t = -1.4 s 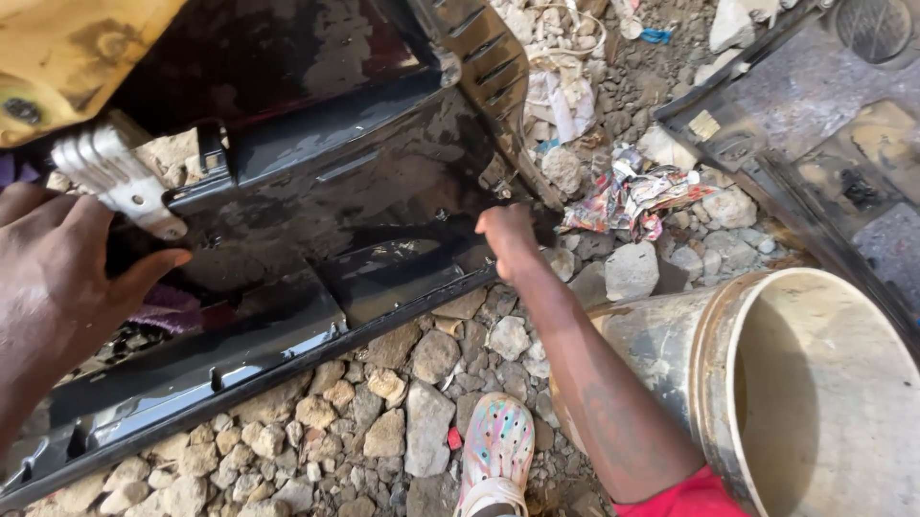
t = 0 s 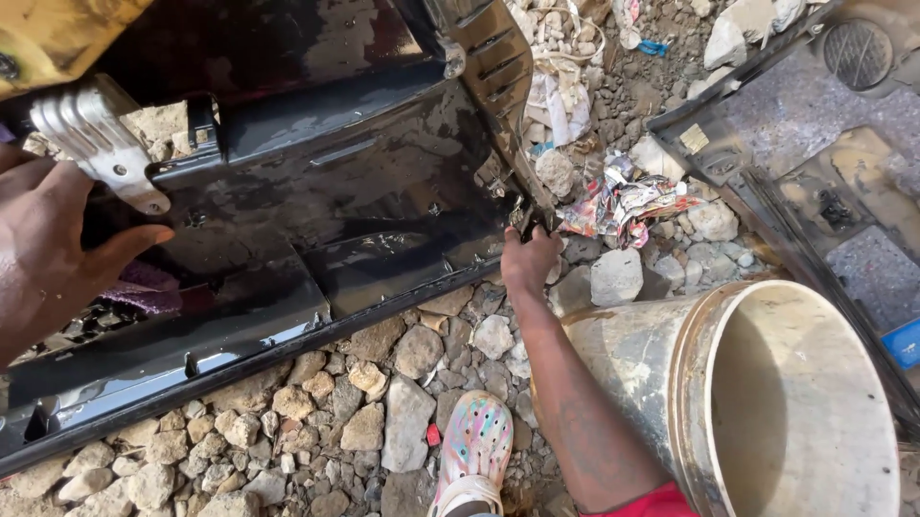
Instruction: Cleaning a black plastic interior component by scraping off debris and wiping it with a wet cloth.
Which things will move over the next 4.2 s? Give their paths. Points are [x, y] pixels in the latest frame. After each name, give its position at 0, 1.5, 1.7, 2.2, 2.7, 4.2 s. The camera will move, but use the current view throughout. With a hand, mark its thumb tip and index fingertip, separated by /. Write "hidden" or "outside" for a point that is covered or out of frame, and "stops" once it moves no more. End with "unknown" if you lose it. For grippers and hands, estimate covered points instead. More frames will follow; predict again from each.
small dark folded sandpaper piece: [523, 223] [507, 229] [509, 226] [516, 224] [518, 233] [449, 254]
left hand: [169, 235]/[130, 168] [174, 228]/[131, 162] [176, 227]/[135, 160] [174, 228]/[138, 170] [178, 236]/[124, 175] [176, 229]/[77, 208]
right hand: [508, 228]/[537, 227] [479, 246]/[528, 216] [487, 230]/[539, 212] [490, 240]/[529, 232] [517, 232]/[516, 227] [436, 270]/[456, 271]

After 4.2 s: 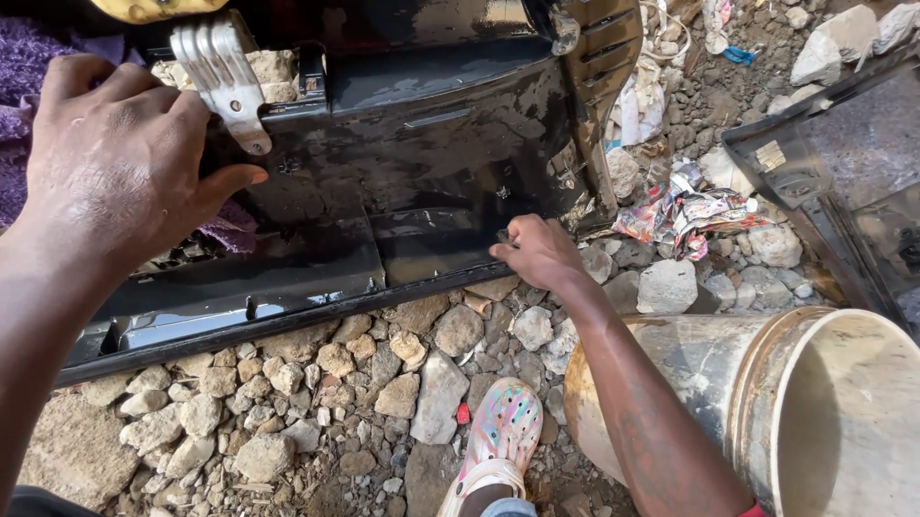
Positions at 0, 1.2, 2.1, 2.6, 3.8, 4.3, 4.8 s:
small dark folded sandpaper piece: [506, 237] hidden hidden hidden [556, 247] [522, 252] [546, 237]
left hand: [263, 175]/[178, 143] [275, 217]/[211, 179] [273, 216]/[213, 176] [272, 217]/[203, 186] [276, 219]/[213, 177] [271, 216]/[205, 183] [274, 216]/[204, 182]
right hand: [490, 252]/[511, 255] [438, 294]/[459, 318] [511, 284]/[506, 282] [499, 294]/[496, 302] [569, 241]/[578, 233] [527, 253]/[537, 238] [567, 248]/[577, 248]

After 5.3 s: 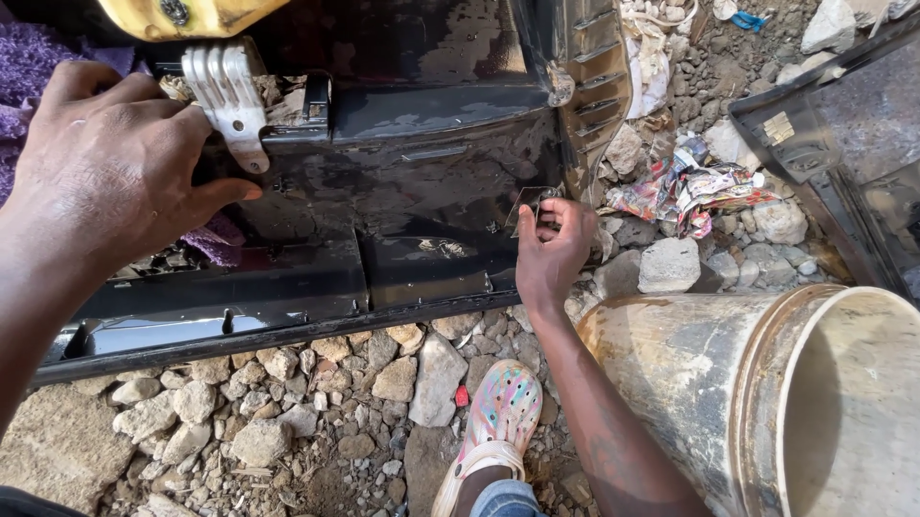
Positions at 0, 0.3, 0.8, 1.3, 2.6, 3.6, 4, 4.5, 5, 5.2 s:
right hand: [527, 207]/[543, 206] [536, 208]/[557, 197] [532, 205]/[560, 184] [546, 190]/[559, 179] [530, 209]/[530, 200] [524, 208]/[529, 195] [538, 208]/[539, 202] [508, 204]/[523, 198] [519, 205]/[541, 194] [520, 206]/[543, 194]

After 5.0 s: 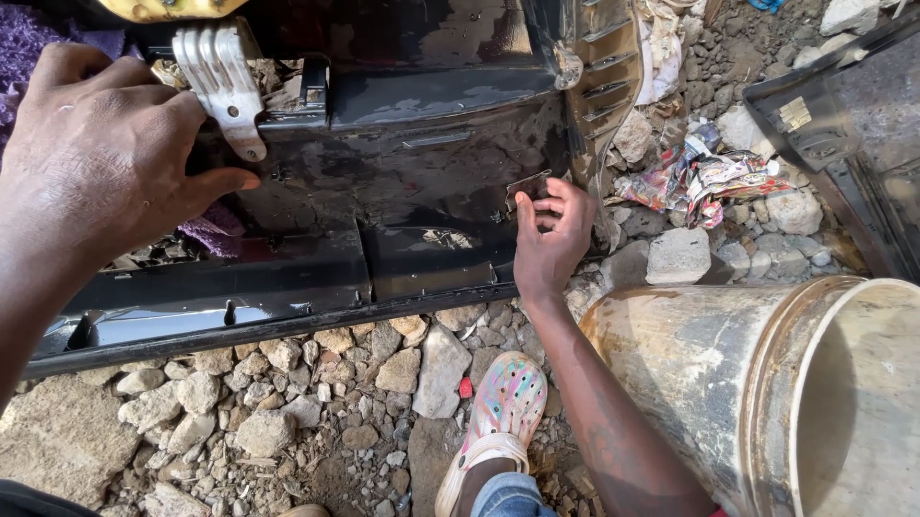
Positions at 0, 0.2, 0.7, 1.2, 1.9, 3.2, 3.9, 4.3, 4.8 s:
small dark folded sandpaper piece: [529, 191] [529, 191] [522, 199] [524, 202] [568, 201] [838, 350] [610, 165] [564, 191] [558, 201]
left hand: [250, 187]/[174, 145] [251, 185]/[167, 151] [253, 186]/[178, 142] [254, 191]/[177, 139] [249, 190]/[198, 116] [243, 176]/[175, 140] [233, 181]/[169, 138] [245, 181]/[167, 147] [247, 182]/[165, 146]
right hand: [524, 195]/[547, 183] [525, 196]/[548, 183] [502, 200]/[524, 192] [510, 199]/[523, 192] [560, 201]/[572, 184] [856, 342]/[836, 330] [612, 175]/[612, 142] [560, 193]/[560, 180] [556, 198]/[553, 191]

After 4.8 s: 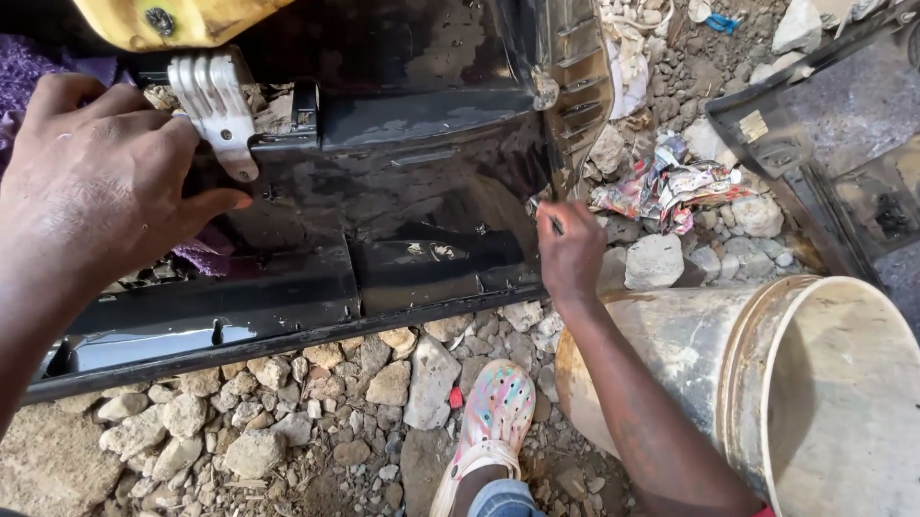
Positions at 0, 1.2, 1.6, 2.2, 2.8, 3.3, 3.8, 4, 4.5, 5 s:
small dark folded sandpaper piece: [545, 214] [540, 219] [540, 220] [554, 228] [557, 220] [559, 212] [560, 220] [554, 222] [560, 209] [561, 200]
left hand: [245, 205]/[163, 172] [243, 208]/[177, 151] [242, 212]/[177, 149] [239, 216]/[164, 170] [236, 212]/[171, 150] [229, 217]/[180, 139] [232, 216]/[167, 153] [225, 212]/[179, 136] [243, 210]/[170, 155] [233, 206]/[165, 145]
right hand: [542, 211]/[540, 205] [533, 215]/[535, 212] [535, 215]/[535, 211] [549, 221]/[549, 218] [548, 217]/[546, 213] [547, 207]/[548, 199] [553, 215]/[553, 207] [549, 218]/[554, 209] [554, 207]/[560, 196] [550, 193]/[553, 179]

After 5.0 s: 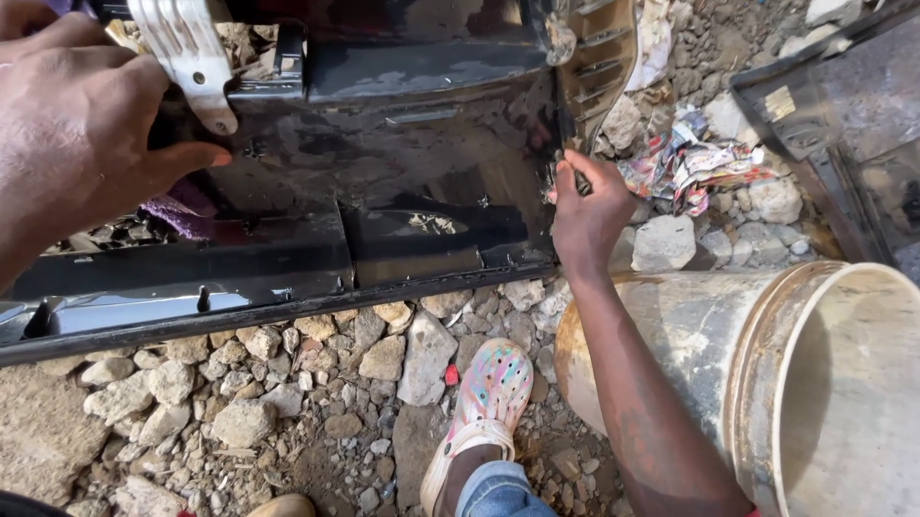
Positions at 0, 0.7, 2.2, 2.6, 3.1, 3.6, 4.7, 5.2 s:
small dark folded sandpaper piece: [572, 174] [574, 186] [555, 189] [538, 193] [539, 192] [538, 193] [543, 214] [527, 226]
left hand: [218, 167]/[143, 97] [219, 166]/[156, 82] [217, 169]/[173, 73] [219, 171]/[176, 71] [204, 171]/[165, 62] [207, 170]/[158, 68] [214, 158]/[181, 67] [208, 167]/[149, 74]
right hand: [561, 165]/[565, 151] [566, 177]/[574, 166] [553, 182]/[550, 187] [545, 191]/[538, 191] [550, 186]/[544, 188] [545, 190]/[541, 187] [555, 202]/[554, 199] [527, 236]/[524, 225]

